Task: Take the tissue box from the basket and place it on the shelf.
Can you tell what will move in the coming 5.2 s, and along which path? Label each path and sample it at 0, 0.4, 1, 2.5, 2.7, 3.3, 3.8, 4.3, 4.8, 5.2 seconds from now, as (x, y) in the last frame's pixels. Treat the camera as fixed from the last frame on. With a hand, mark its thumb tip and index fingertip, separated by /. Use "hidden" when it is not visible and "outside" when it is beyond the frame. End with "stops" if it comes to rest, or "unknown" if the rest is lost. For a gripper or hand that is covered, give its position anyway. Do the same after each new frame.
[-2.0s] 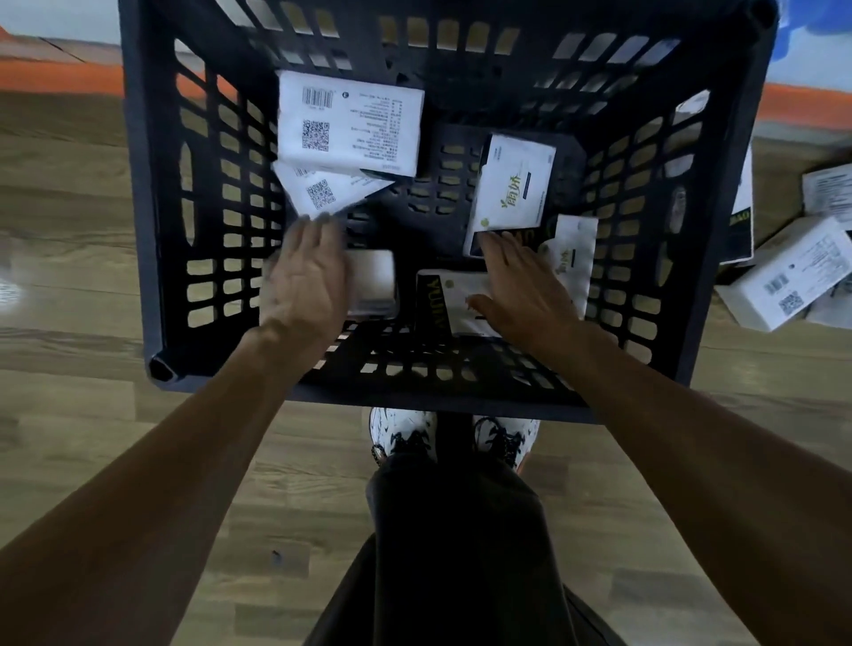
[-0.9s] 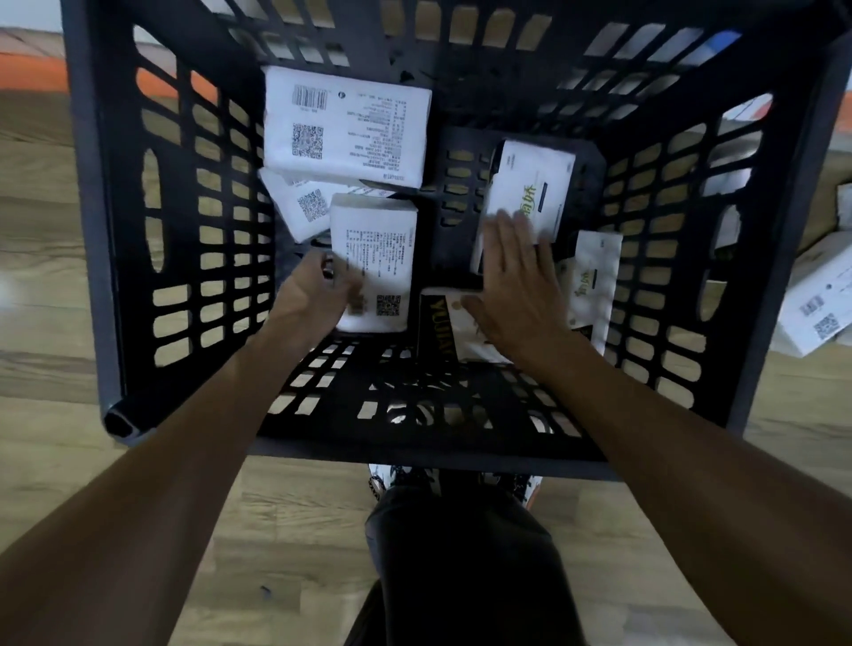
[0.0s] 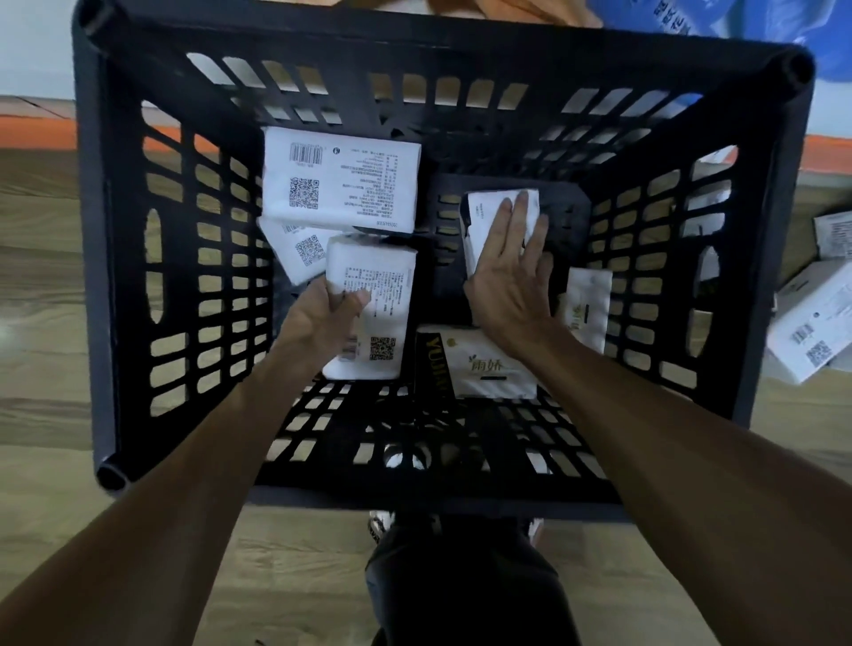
white and black tissue pack: (367, 306) (351, 315) hidden hidden hidden hidden hidden hidden hidden hidden
white and black tissue pack: (503, 246) (661, 238) hidden hidden hidden hidden hidden hidden hidden hidden
left hand: (364, 292)/(352, 304) (348, 255)/(337, 280) unknown
right hand: (485, 283)/(514, 218) (622, 255)/(703, 98) unknown

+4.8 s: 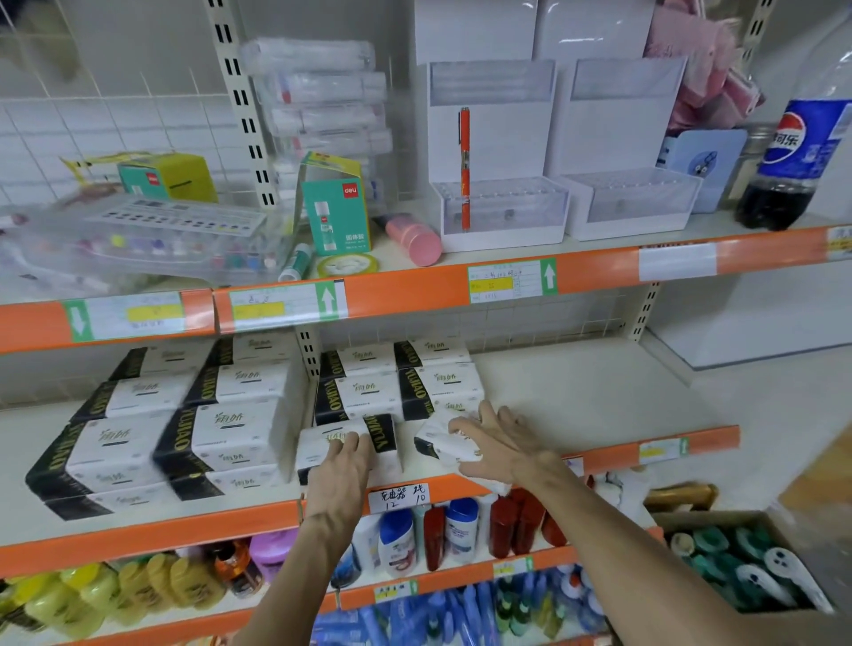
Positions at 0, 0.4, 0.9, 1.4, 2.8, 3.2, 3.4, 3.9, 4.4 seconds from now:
white and black tissue pack: (349, 448) (347, 449) (358, 446) (366, 455) (365, 443) (363, 436) (361, 436) (362, 438) (359, 446)
white and black tissue pack: (466, 448) (469, 446) (467, 449) (470, 448) (464, 435) (453, 425) (452, 421) (454, 423) (453, 431)
left hand: (355, 477)/(364, 447) (353, 479)/(365, 452) (362, 468)/(346, 430) (378, 471)/(338, 435) (349, 483)/(353, 440) (342, 486)/(358, 442) (349, 453)/(361, 422) (354, 461)/(353, 416) (300, 536)/(305, 484)
right hand: (461, 466)/(454, 426) (428, 462)/(479, 429) (443, 479)/(465, 440) (443, 469)/(469, 437) (463, 463)/(454, 415) (482, 455)/(441, 401) (483, 455)/(440, 398) (466, 450)/(447, 400) (394, 504)/(388, 453)

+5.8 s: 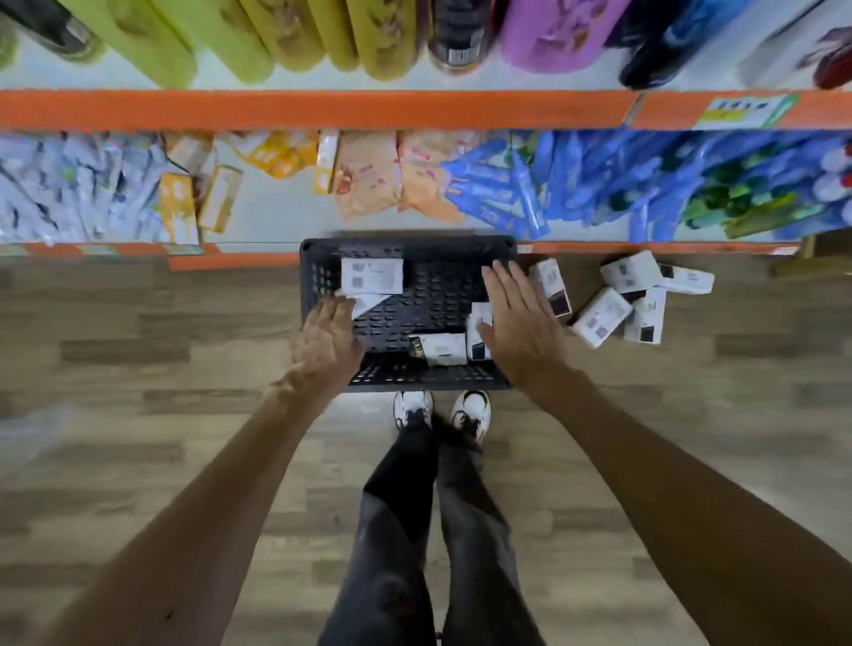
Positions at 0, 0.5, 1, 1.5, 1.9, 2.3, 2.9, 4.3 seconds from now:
white and black tissue pack: (438, 348) (438, 348) (438, 348) (434, 348) (435, 348) (435, 346) (436, 326) hidden
left hand: (359, 334)/(348, 291) (385, 325)/(369, 290) (385, 305)/(364, 273) (374, 295)/(365, 262) (383, 305)/(359, 277) stops
right hand: (482, 320)/(492, 266) (432, 347)/(433, 304) (423, 355)/(423, 317) (425, 362)/(422, 324) (428, 362)/(419, 328) (429, 361)/(413, 334) (429, 336)/(415, 314) unknown

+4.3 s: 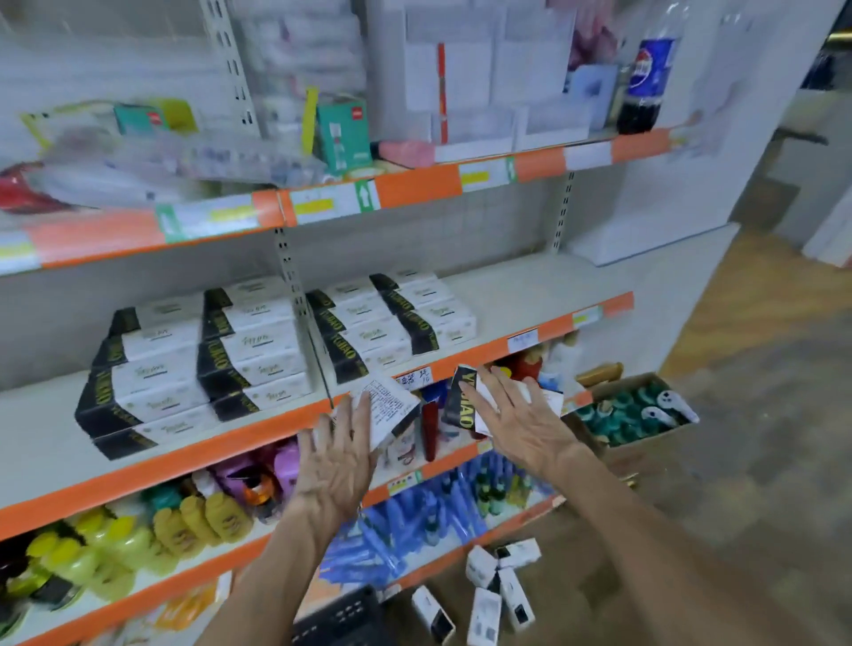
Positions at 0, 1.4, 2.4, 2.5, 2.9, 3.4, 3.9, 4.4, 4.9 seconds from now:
white and black tissue pack: (373, 413) (355, 280) (368, 300) (371, 300) (354, 319) (360, 317) (366, 310) (366, 306) (357, 299)
white and black tissue pack: (502, 404) (448, 274) (448, 290) (449, 290) (450, 290) (451, 290) (450, 291) (440, 291) (426, 283)
left hand: (379, 450)/(358, 392) (363, 289)/(343, 251) (374, 277)/(360, 291) (364, 280)/(366, 296) (353, 304)/(352, 274) (385, 300)/(364, 307) (388, 312)/(356, 288) (373, 324)/(370, 297) (351, 324)/(357, 283)
right hand: (499, 439)/(474, 377) (458, 318)/(434, 273) (456, 297)/(423, 273) (462, 296)/(424, 274) (468, 289)/(425, 272) (466, 292)/(425, 270) (466, 296)/(425, 273) (462, 295)/(424, 267) (457, 307)/(419, 274)

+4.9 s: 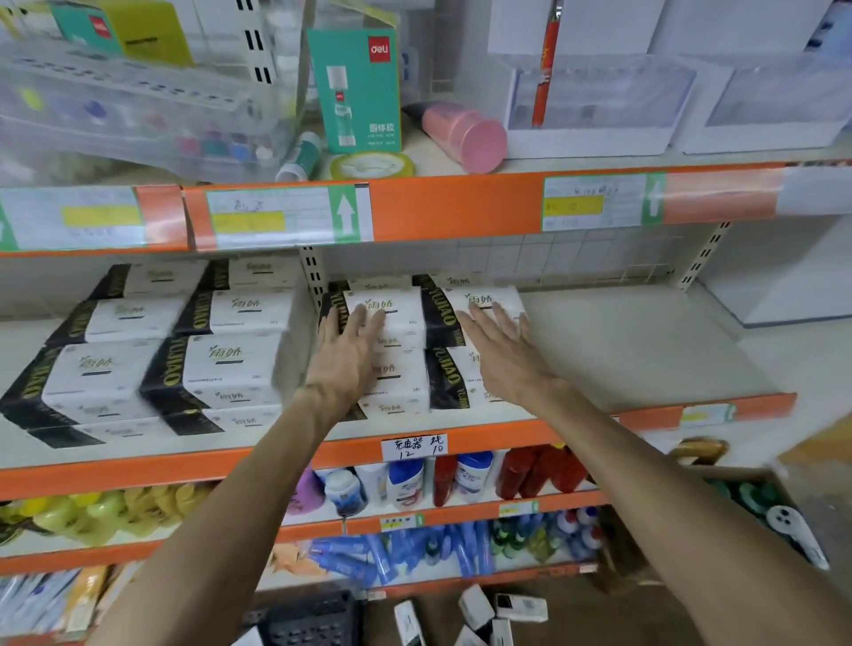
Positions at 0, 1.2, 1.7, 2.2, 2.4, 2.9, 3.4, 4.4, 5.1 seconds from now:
white and black tissue pack: (374, 320) (368, 280) stops
white and black tissue pack: (474, 314) (455, 275) stops
left hand: (355, 355)/(376, 301) (365, 307)/(361, 254) (372, 429)/(356, 371) outside/(230, 589) outside outside outside outside outside
right hand: (507, 362)/(465, 304) (465, 306)/(455, 252) (440, 419)/(448, 359) outside/(397, 563) outside/(321, 614) outside/(79, 642) outside outside outside

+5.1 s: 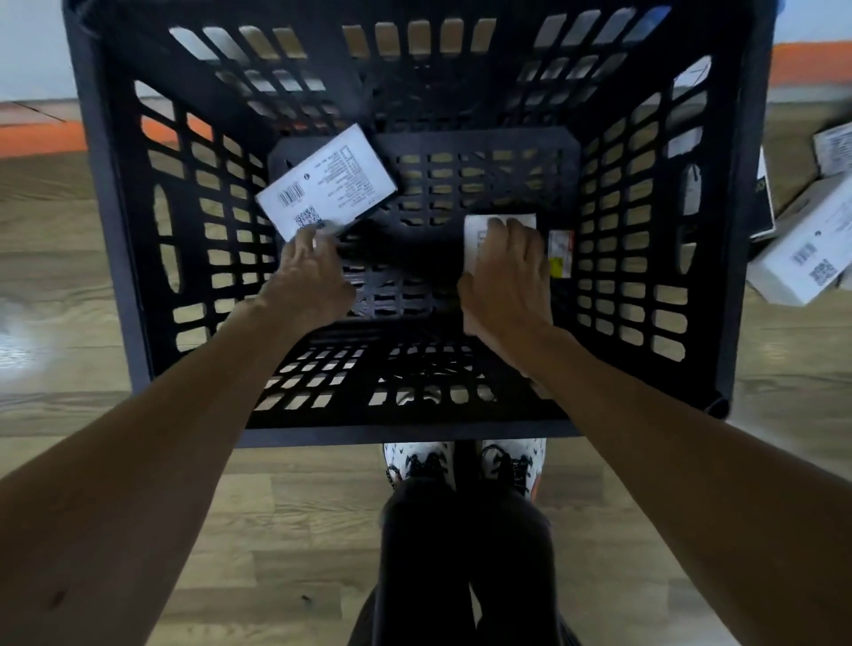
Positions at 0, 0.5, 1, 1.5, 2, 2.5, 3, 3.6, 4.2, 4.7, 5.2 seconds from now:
white and black tissue pack: (326, 187) (329, 179) (349, 200) hidden hidden hidden hidden hidden hidden hidden hidden
white and black tissue pack: (501, 269) (502, 265) (524, 245) hidden hidden hidden hidden hidden hidden hidden hidden
left hand: (342, 281)/(331, 225) (368, 239)/(325, 148) (382, 244)/(337, 155) unknown
right hand: (475, 270)/(496, 219) (460, 262)/(506, 206) (494, 254)/(522, 179) unknown

